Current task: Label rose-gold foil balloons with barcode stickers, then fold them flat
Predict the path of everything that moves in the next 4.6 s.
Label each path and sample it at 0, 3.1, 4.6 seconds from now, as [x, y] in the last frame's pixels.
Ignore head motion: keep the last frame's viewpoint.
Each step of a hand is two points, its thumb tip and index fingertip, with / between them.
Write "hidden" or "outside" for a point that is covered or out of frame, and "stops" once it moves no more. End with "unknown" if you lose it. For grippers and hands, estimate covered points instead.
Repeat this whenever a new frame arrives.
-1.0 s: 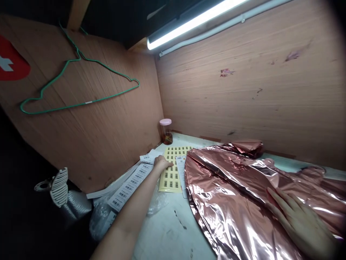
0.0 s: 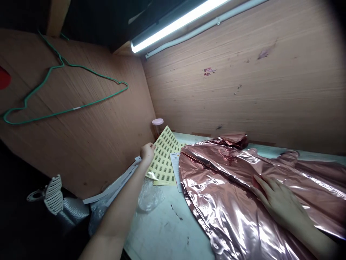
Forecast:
yellow barcode sticker sheet: [164, 155] outside outside
rose-gold foil balloon: [249, 195] [273, 219] [285, 246]
left hand: [157, 146]/[155, 149] [290, 258]/outside unknown

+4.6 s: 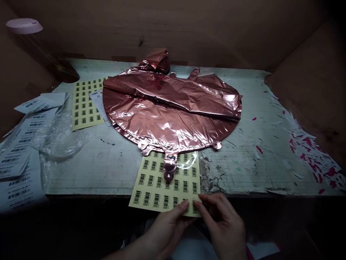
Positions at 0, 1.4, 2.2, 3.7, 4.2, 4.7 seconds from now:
rose-gold foil balloon: [172, 119] [172, 119] [169, 114] [168, 114] [176, 110] [174, 104]
left hand: [187, 201]/[186, 185] [179, 254]/[189, 246] [169, 170]/[179, 172] [172, 167]/[171, 167] [170, 98]/[169, 96] unknown

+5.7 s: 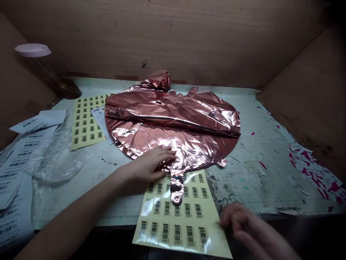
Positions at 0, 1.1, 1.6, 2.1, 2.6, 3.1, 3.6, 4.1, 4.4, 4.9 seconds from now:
rose-gold foil balloon: [175, 147] [172, 143] [175, 140] [175, 117] stops
left hand: [167, 172]/[179, 161] [176, 191]/[181, 194] [179, 154]/[181, 156] [172, 99]/[173, 95] [173, 185]/[185, 165] [174, 150]/[180, 125] [170, 127]/[177, 120] [169, 193]/[176, 189] [179, 191]/[183, 190] [185, 168]/[185, 159]
right hand: [230, 223]/[231, 234] [178, 160]/[178, 152] [201, 214]/[197, 207] [200, 208]/[197, 207] [199, 207]/[198, 209] [199, 204]/[198, 210] unknown

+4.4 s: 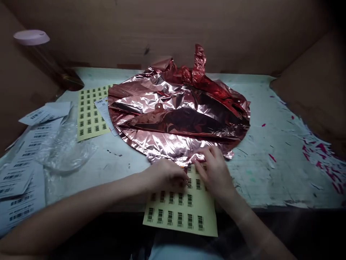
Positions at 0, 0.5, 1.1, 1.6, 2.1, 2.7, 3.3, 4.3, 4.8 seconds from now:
rose-gold foil balloon: [180, 148] [182, 146] [182, 139] [183, 144] [182, 142] [183, 142] [183, 141] [181, 107] [182, 107]
left hand: [184, 182]/[188, 181] [191, 159]/[191, 151] [190, 131]/[188, 128] [194, 154]/[192, 149] [194, 177]/[186, 159] [191, 170]/[187, 163] [194, 181]/[192, 151] [182, 182]/[188, 182] [182, 192]/[184, 195]
right hand: [195, 162]/[195, 160] [207, 218]/[203, 214] [208, 215]/[206, 220] [208, 216]/[208, 224] [226, 225]/[220, 212] [202, 171]/[191, 163] [189, 159]/[188, 162] [189, 90]/[194, 89] [181, 154]/[179, 140]

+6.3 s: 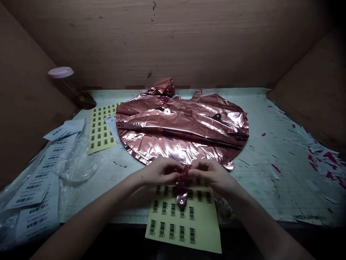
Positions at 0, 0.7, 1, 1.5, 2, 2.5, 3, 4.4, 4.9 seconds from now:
rose-gold foil balloon: [181, 150] [183, 146] [184, 125] [179, 117] stops
rose-gold foil balloon: hidden hidden [183, 157] [180, 150] [179, 151] [179, 150] [179, 150] [178, 150] [181, 150]
left hand: [180, 176]/[187, 173] [188, 166]/[190, 162] [189, 189]/[191, 188] [180, 182]/[185, 182] [185, 191]/[184, 190] [185, 191]/[184, 190] [184, 190]/[184, 190] [185, 194]/[184, 193] [185, 193]/[183, 189]
right hand: [186, 171]/[190, 173] [191, 149]/[197, 150] [188, 103]/[190, 106] [197, 178]/[198, 184] [199, 212]/[193, 206] [198, 204]/[197, 211] [198, 208]/[195, 209] [182, 165]/[186, 162] [203, 206]/[201, 210]

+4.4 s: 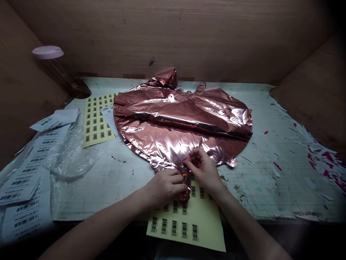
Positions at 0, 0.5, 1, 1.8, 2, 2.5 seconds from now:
rose-gold foil balloon: [182, 146] [185, 146] [184, 113] stops
left hand: [189, 191]/[187, 190] [189, 191]/[186, 186] [179, 86]/[178, 84] [179, 188]/[189, 189] [181, 190]/[188, 188] [178, 183]/[192, 151]
right hand: [185, 161]/[189, 158] [209, 204]/[207, 208] [202, 227]/[197, 226] [201, 223]/[200, 229] [202, 224]/[200, 229] [202, 228]/[200, 235]

